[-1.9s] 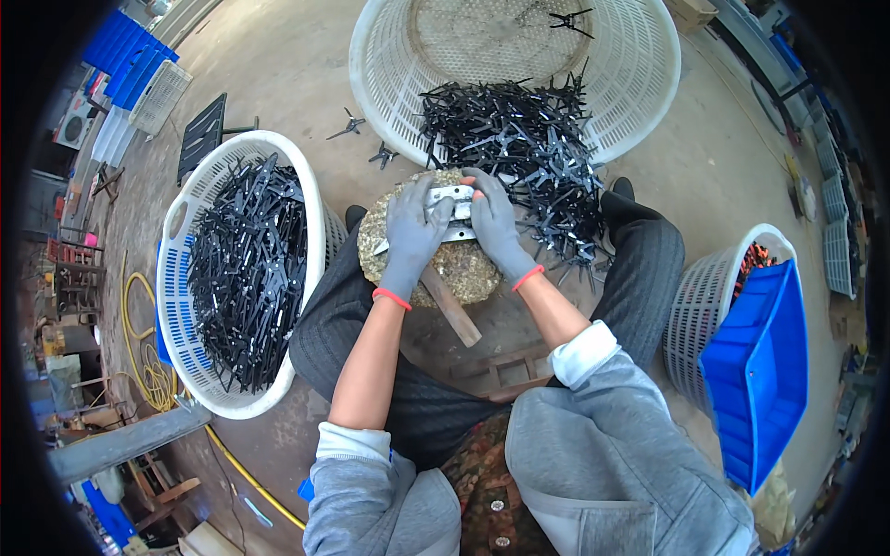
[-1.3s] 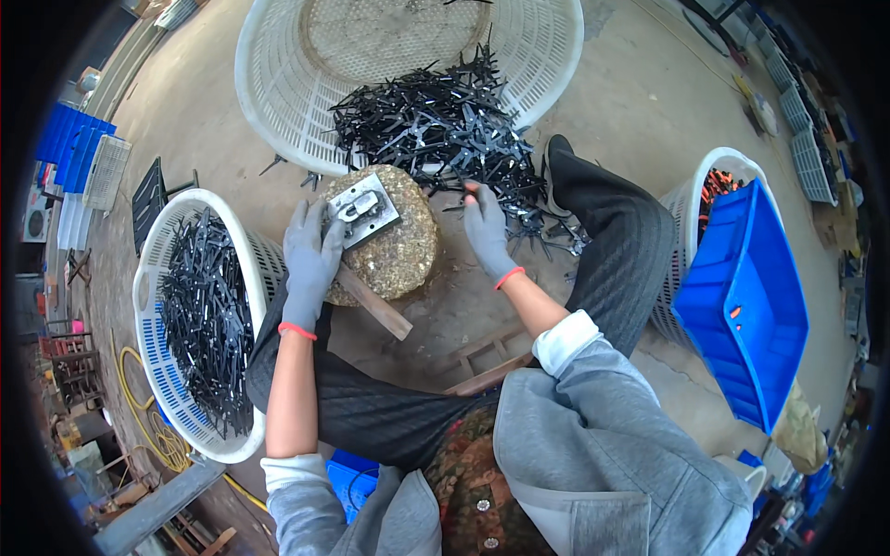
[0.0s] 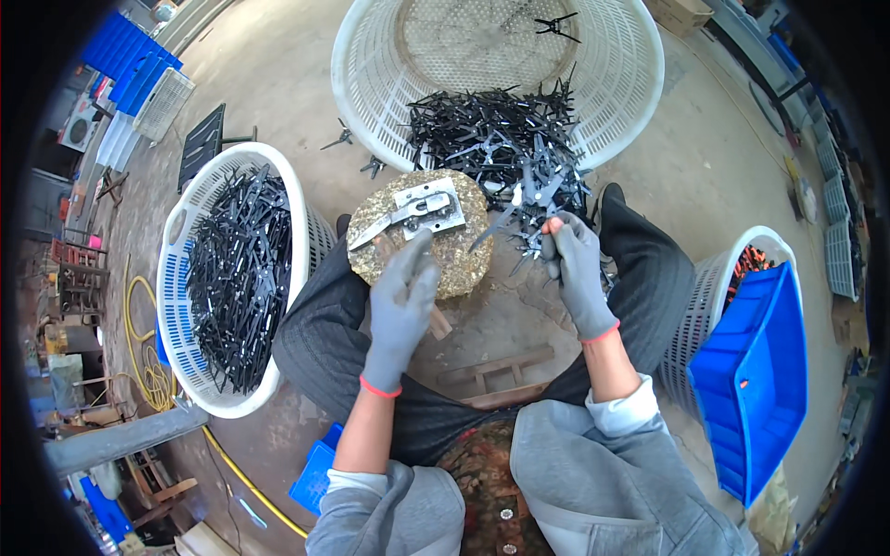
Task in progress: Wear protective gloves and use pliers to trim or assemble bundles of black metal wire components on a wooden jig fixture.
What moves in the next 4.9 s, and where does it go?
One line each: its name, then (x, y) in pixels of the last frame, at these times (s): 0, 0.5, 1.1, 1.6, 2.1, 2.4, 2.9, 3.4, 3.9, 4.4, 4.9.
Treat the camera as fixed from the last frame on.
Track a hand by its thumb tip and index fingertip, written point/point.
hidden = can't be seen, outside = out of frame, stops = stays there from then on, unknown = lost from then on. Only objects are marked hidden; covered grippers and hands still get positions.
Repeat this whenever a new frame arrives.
black wire stripper pliers: (531, 206) (509, 303) (522, 313) (495, 352) (480, 331) (281, 268) hidden hidden hidden hidden hidden
left hand: (431, 268)/(425, 238) (469, 346)/(485, 365) (459, 349)/(471, 323) (491, 366)/(513, 357) (482, 342)/(498, 328) (271, 283)/(289, 255) (356, 201)/(381, 198) (561, 308)/(558, 304) (635, 361)/(625, 355) (650, 482)/(656, 472) (515, 275)/(522, 280)
right hand: (556, 219)/(548, 231) (518, 320)/(474, 315) (526, 327)/(504, 344) (496, 379)/(503, 399) (488, 363)/(486, 380) (518, 275)/(501, 285) (566, 268)/(564, 274) (555, 222)/(555, 227) (549, 219)/(554, 220) (670, 188)/(669, 178) (574, 268)/(575, 271)

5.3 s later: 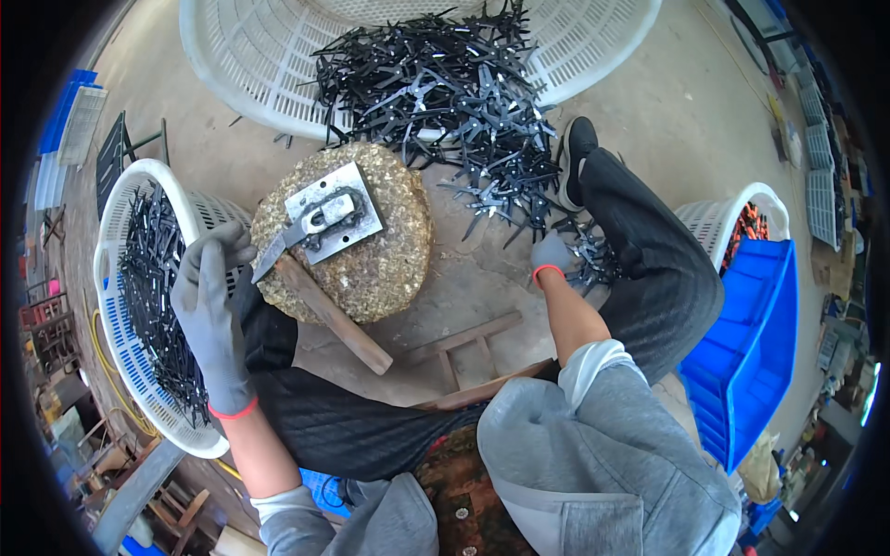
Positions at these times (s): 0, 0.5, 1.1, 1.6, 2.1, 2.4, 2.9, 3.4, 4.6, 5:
black wire stripper pliers: hidden (497, 211) (395, 342) (459, 367) (474, 352) (497, 349) (474, 364) (460, 402) hidden hidden
left hand: (213, 243)/(232, 228) (246, 263)/(263, 245) (416, 362)/(423, 348) (434, 376)/(443, 363) (446, 400)/(457, 407) (486, 400)/(492, 412) (444, 394)/(458, 365) (448, 418)/(469, 394) (159, 392)/(155, 350) (224, 346)/(236, 301)
right hand: (542, 239)/(550, 238) (514, 207)/(508, 211) (480, 407)/(486, 393) (483, 382)/(505, 403) (490, 368)/(454, 364) (484, 374)/(459, 381) (483, 389)/(474, 413) (471, 428)/(476, 449) (503, 209)/(493, 220) (523, 213)/(528, 209)

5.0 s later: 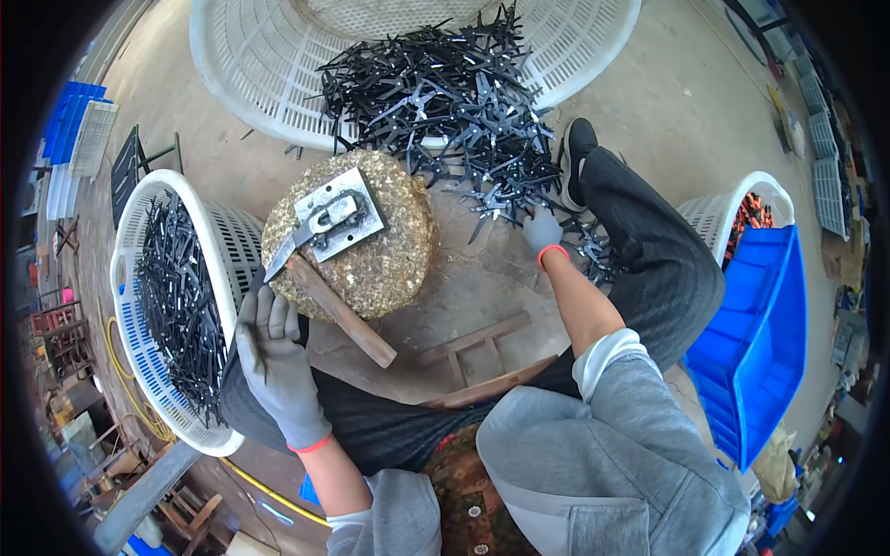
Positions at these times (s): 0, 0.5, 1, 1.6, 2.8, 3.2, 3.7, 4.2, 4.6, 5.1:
black wire stripper pliers: hidden (487, 205) (472, 281) (461, 323) (444, 380) (422, 404) (414, 393) (417, 371) (389, 364) (186, 338)
left hand: (238, 336)/(251, 295) (295, 338)/(307, 302) (456, 349)/(465, 356) (415, 377)/(450, 394) (443, 406)/(457, 378) (413, 438)/(444, 380) (339, 413)/(429, 345) (421, 392)/(437, 353) (358, 357)/(380, 363) (187, 363)/(176, 339)
right hand: (529, 216)/(535, 212) (495, 199)/(491, 203) (443, 313)/(450, 310) (506, 354)/(448, 343) (462, 412)/(459, 421) (443, 436)/(446, 443) (435, 420)/(437, 428) (434, 403)/(436, 413) (450, 383)/(442, 381) (526, 243)/(504, 251)

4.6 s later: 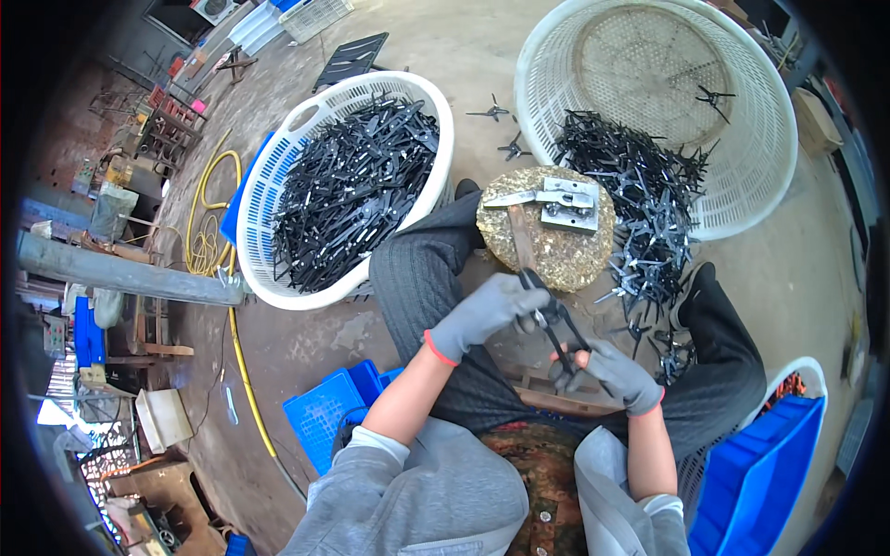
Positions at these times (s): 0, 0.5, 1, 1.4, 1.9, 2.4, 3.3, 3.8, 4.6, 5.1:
black wire stripper pliers: (548, 311) (370, 189) hidden hidden hidden hidden hidden hidden hidden hidden
black wire stripper pliers: hidden hidden hidden (359, 204) (525, 231) (615, 317) (596, 319) (573, 338) (550, 318) (357, 177)
left hand: (540, 288)/(540, 308) (349, 207)/(364, 183) (301, 251)/(299, 250) (363, 199)/(352, 207) (486, 268)/(502, 279) (539, 318)/(537, 309) (559, 353)/(560, 294) (561, 349)/(578, 335) (558, 324)/(576, 330) (372, 181)/(371, 191)
right hand: (583, 348)/(565, 353) (656, 303)/(638, 303) (651, 300)/(635, 300) (651, 310)/(633, 309) (590, 297)/(578, 274) (618, 340)/(600, 307) (615, 323)/(569, 324) (564, 361)/(558, 379) (542, 348)/(536, 360) (570, 322)/(560, 322)

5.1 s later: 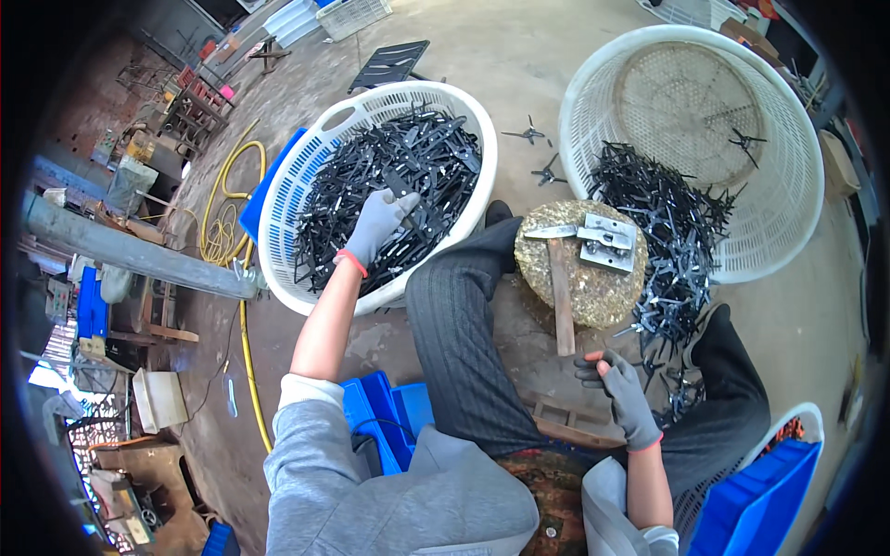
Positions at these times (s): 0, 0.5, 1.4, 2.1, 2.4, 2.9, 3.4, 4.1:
black wire stripper pliers: hidden hidden (561, 346) (625, 354) (620, 361) (631, 360) (611, 371) (596, 375)
left hand: (414, 197)/(411, 207) (375, 193)/(359, 200) (558, 317)/(560, 316) (579, 378)/(576, 397) (596, 401)/(589, 419) (591, 377)/(596, 351) (597, 395)/(602, 383) (590, 385)/(599, 383)
right hand: (600, 361)/(588, 358) (596, 363)/(586, 362) (666, 347)/(649, 339) (640, 380)/(609, 385) (625, 384)/(590, 377) (642, 379)/(604, 385) (622, 392)/(590, 411) (596, 398)/(581, 424)

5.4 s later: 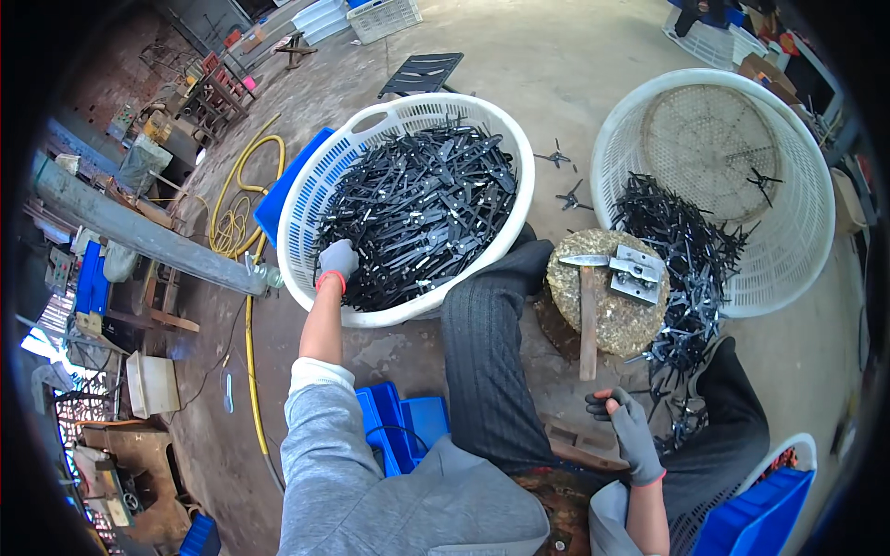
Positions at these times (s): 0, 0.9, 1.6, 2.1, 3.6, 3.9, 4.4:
black wire stripper pliers: hidden (671, 411) (655, 400) (655, 403) hidden hidden hidden
left hand: (350, 252)/(349, 251) (628, 443)/(642, 417) (614, 450)/(600, 465) (626, 421)/(630, 404) (373, 200)/(383, 195) (360, 213)/(374, 202) (570, 270)/(584, 262)
right hand: (610, 400)/(598, 398) (673, 413)/(666, 387) (670, 407)/(633, 400) (677, 409)/(638, 391) (684, 360)/(678, 355) (650, 410)/(649, 412) (643, 401)/(642, 405)

